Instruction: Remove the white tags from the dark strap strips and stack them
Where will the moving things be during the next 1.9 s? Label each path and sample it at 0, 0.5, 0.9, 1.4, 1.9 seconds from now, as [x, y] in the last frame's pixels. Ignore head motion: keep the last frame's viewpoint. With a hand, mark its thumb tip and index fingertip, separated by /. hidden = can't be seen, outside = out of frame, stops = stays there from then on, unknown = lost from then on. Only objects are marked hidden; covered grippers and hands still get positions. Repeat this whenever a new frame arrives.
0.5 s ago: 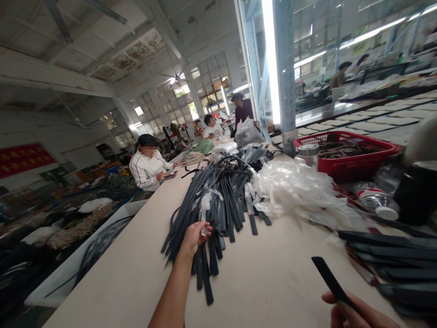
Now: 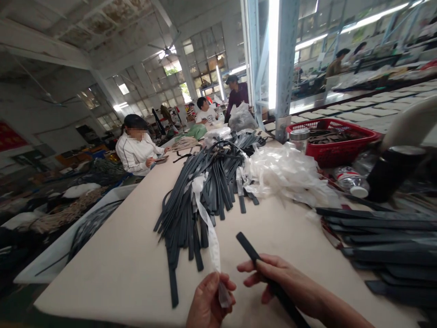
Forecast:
translucent white plastic sleeve: [212, 239] [214, 238] [222, 241] [226, 242] [228, 233]
dark strap strip: [277, 289] [260, 298] [270, 302] [278, 306] [282, 305]
left hand: [217, 272]/[226, 279] [224, 270]/[222, 259] [234, 280]/[231, 271] [240, 277]/[239, 268] [241, 273]/[242, 266]
right hand: [255, 258]/[245, 268] [221, 261]/[218, 271] [227, 256]/[222, 263] [231, 260]/[226, 265] [236, 253]/[232, 260]

